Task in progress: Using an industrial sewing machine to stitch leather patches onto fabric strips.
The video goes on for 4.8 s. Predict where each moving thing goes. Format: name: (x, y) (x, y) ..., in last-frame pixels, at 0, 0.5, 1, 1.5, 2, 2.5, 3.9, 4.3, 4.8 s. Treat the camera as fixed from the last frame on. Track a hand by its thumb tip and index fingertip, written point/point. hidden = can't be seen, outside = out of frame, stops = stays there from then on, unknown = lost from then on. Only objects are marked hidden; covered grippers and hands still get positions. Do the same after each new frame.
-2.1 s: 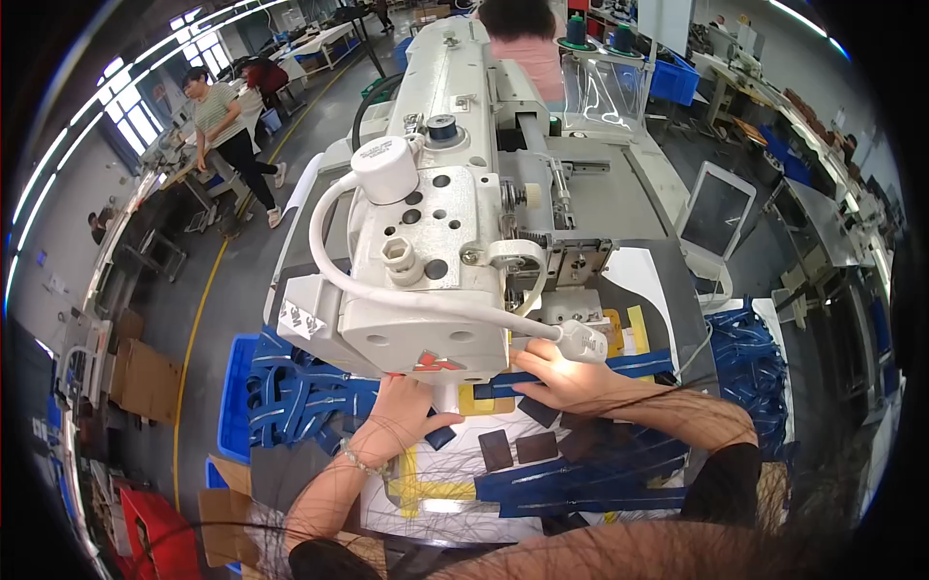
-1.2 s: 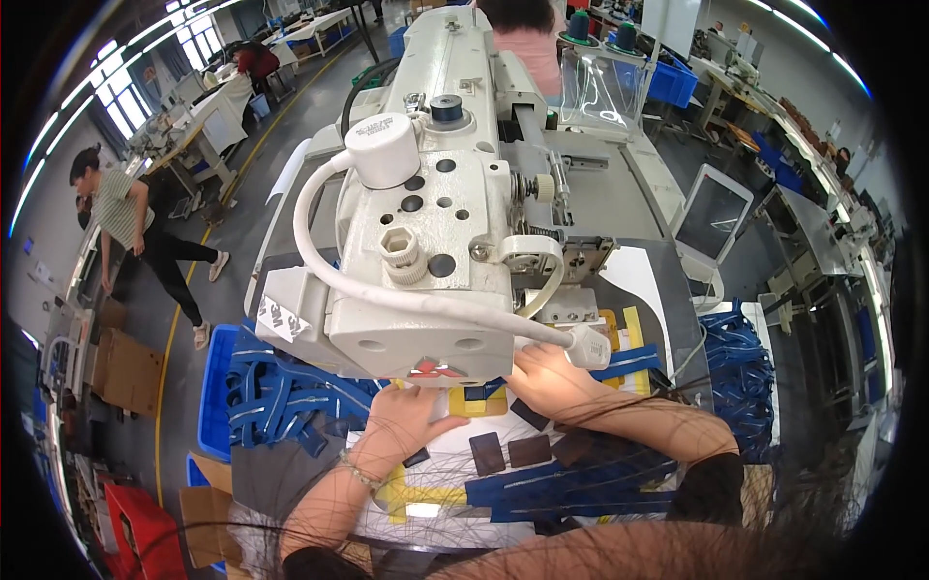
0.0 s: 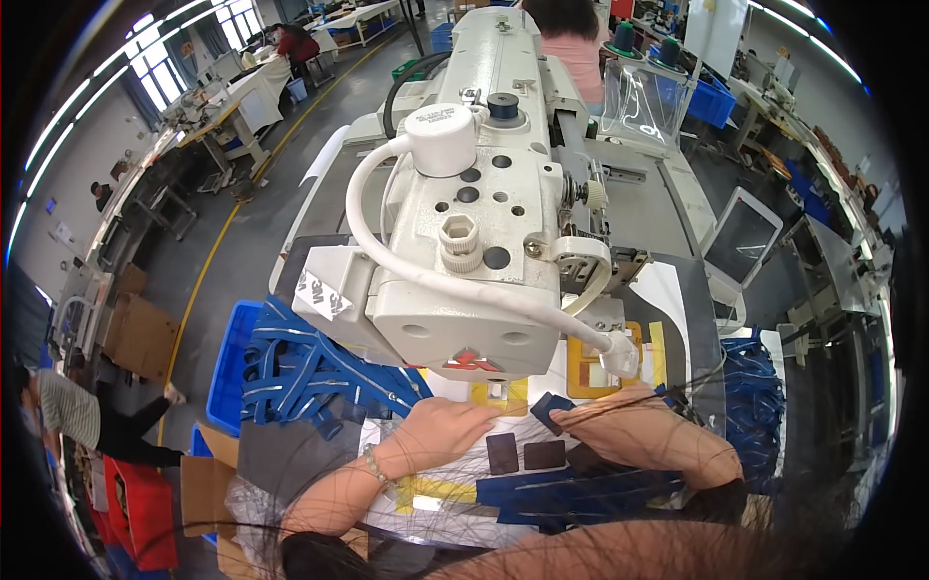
blue zipper strip: (617, 413) (610, 461) (506, 480) (498, 491) (498, 489) (499, 486) (501, 484) (499, 476) (501, 474)
left hand: (489, 426)/(498, 407) (497, 433)/(511, 386) (488, 440)/(509, 422) (493, 466)/(504, 394) (490, 463)/(510, 424) (481, 453)/(485, 437) (475, 445)/(478, 438) (477, 457)/(479, 447) (477, 461)/(478, 452)
right hand: (575, 434)/(560, 421) (569, 486)/(524, 469) (515, 510)/(475, 493) (514, 457)/(520, 438) (509, 457)/(524, 466) (508, 451)/(519, 463) (509, 454)/(530, 461) (522, 464)/(524, 458) (526, 461)/(535, 464)

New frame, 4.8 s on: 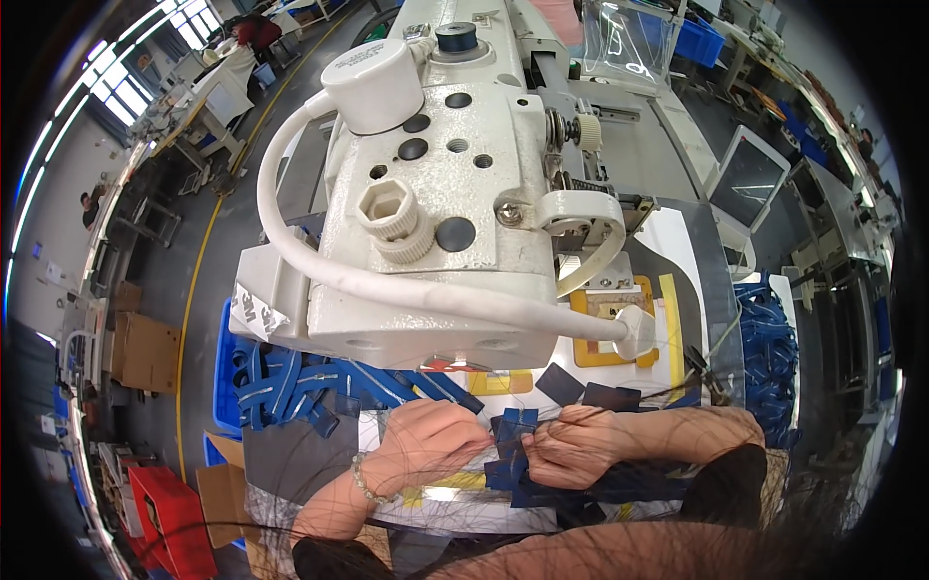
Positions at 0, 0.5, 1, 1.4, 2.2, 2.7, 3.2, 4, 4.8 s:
blue zipper strip: (508, 461) (507, 463) (421, 448) (378, 408) (359, 436) stops
dark leather patch: hidden hidden (506, 435) (506, 435) (505, 438) (548, 421) (530, 427) (530, 416) (528, 418)
dark leather patch: (560, 384) (560, 384) (560, 384) (550, 366) stops
left hand: (482, 446)/(482, 438) (485, 444)/(485, 433) (403, 449)/(408, 427) (344, 352)/(328, 314) (502, 442)/(498, 417) (510, 447)/(536, 435) (520, 445)/(520, 436) (521, 420)/(506, 419) (520, 424)/(503, 427)
right hand: (535, 443)/(544, 445) (527, 449)/(540, 450) (530, 451)/(511, 443) (534, 433)/(525, 421) (605, 399)/(612, 387) (553, 429)/(559, 429) (539, 441)/(534, 434) stops

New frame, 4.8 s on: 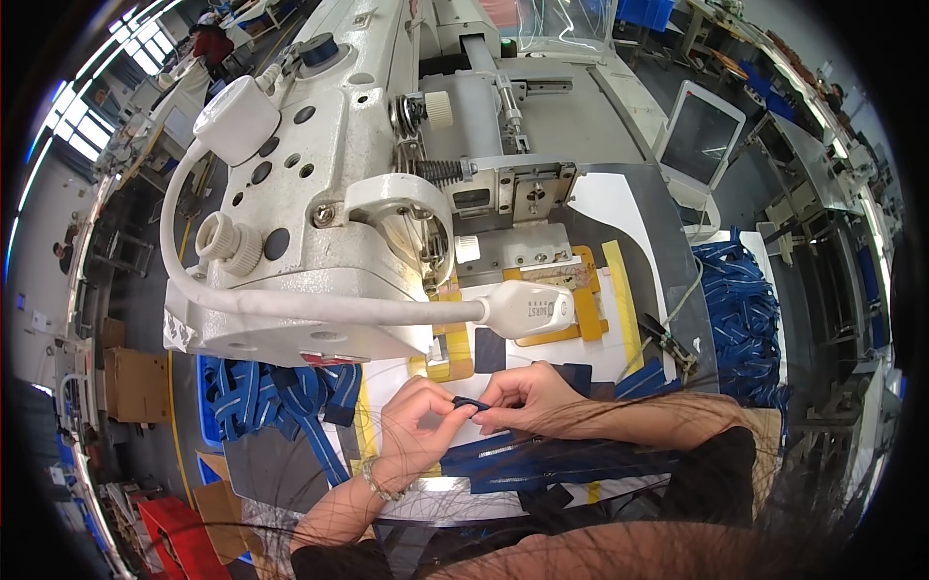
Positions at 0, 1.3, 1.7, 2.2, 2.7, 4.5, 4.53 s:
dark leather patch: (469, 405) (470, 401) (477, 428) (468, 401) (469, 412) stops
left hand: (469, 410)/(451, 415) (472, 408)/(461, 414) (481, 438)/(459, 439) (472, 421)/(459, 428) (459, 406)/(450, 423) (466, 414)/(455, 432) (467, 415)/(454, 432)
right hand: (483, 421)/(483, 415) (483, 421)/(484, 416) (489, 441)/(501, 426) (477, 415)/(493, 419) (475, 421)/(495, 428) (478, 429)/(500, 425) (478, 429)/(500, 425)

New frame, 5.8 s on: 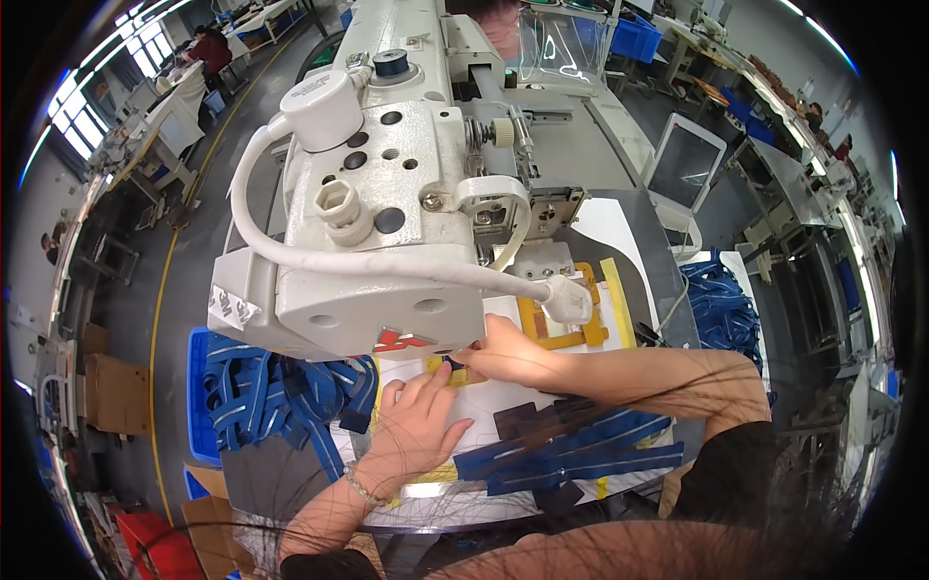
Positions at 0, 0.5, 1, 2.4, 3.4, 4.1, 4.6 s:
blue zipper strip: hidden (580, 466) (580, 466) (580, 466) (565, 466) (586, 403) (538, 349)
left hand: (466, 425)/(451, 392) (467, 423)/(453, 384) (461, 423)/(445, 384) (466, 431)/(457, 380) (518, 491)/(519, 475) (527, 447)/(537, 420) (486, 404)/(494, 374)
right hand: (449, 353)/(462, 358) (464, 358)/(474, 351) (500, 385)/(468, 368) (497, 391)/(475, 363) (596, 474)/(591, 461) (622, 402)/(581, 409) (570, 352)/(558, 345)

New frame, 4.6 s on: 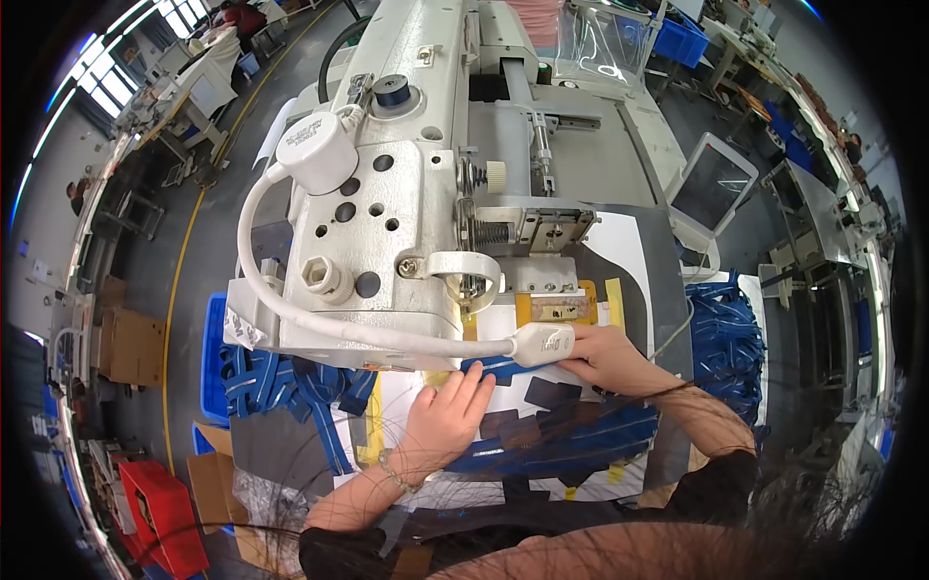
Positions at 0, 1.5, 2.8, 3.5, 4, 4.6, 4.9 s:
blue zipper strip: (530, 360) (547, 350) (544, 349) (604, 345) (604, 345) (604, 345) hidden
left hand: (475, 403)/(485, 377) (492, 426)/(473, 383) (479, 437)/(487, 416) (477, 447)/(487, 435) (473, 430)/(471, 401) (478, 430)/(473, 396) (480, 435)/(475, 400)
right hand: (561, 366)/(550, 358) (550, 399)/(531, 378) (514, 352)/(501, 329) (477, 308)/(473, 277) (516, 387)/(498, 369) (535, 405)/(512, 390) (528, 379)/(504, 363)

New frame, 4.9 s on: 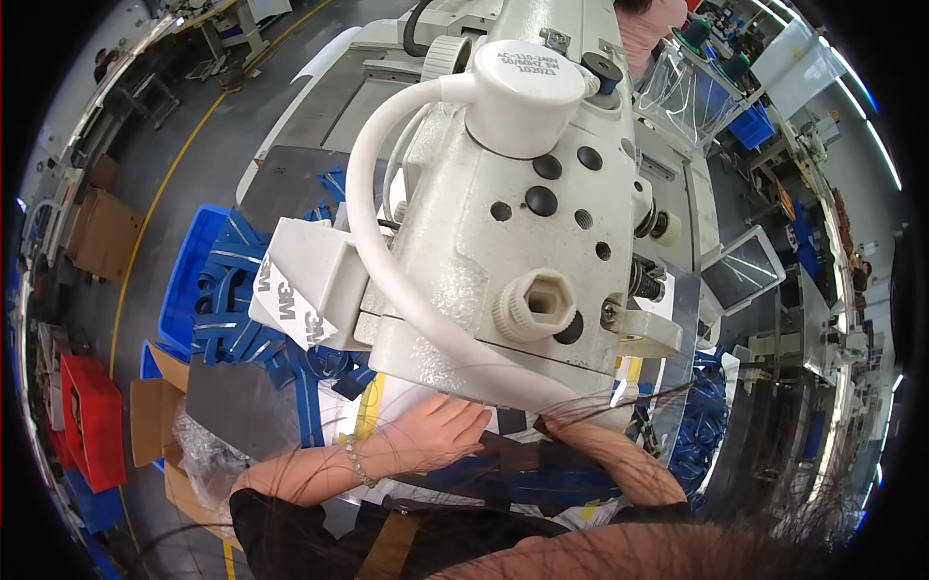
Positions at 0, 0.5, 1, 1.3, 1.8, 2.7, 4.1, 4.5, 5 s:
blue zipper strip: hidden hidden hidden hidden hidden hidden (600, 388) (604, 388) (620, 389)
left hand: (476, 448)/(483, 412) (476, 446)/(486, 411) (477, 449)/(486, 418) (481, 451)/(488, 417) (480, 450)/(488, 414) (483, 449)/(492, 412) (432, 428)/(446, 410) (450, 390)/(463, 372) (438, 384)/(451, 367)
right hand: (537, 403)/(521, 381) (539, 403)/(524, 382) (543, 402)/(527, 385) (541, 402)/(526, 387) (540, 400)/(527, 386) (543, 401)/(524, 384) (511, 407)/(503, 391) stops

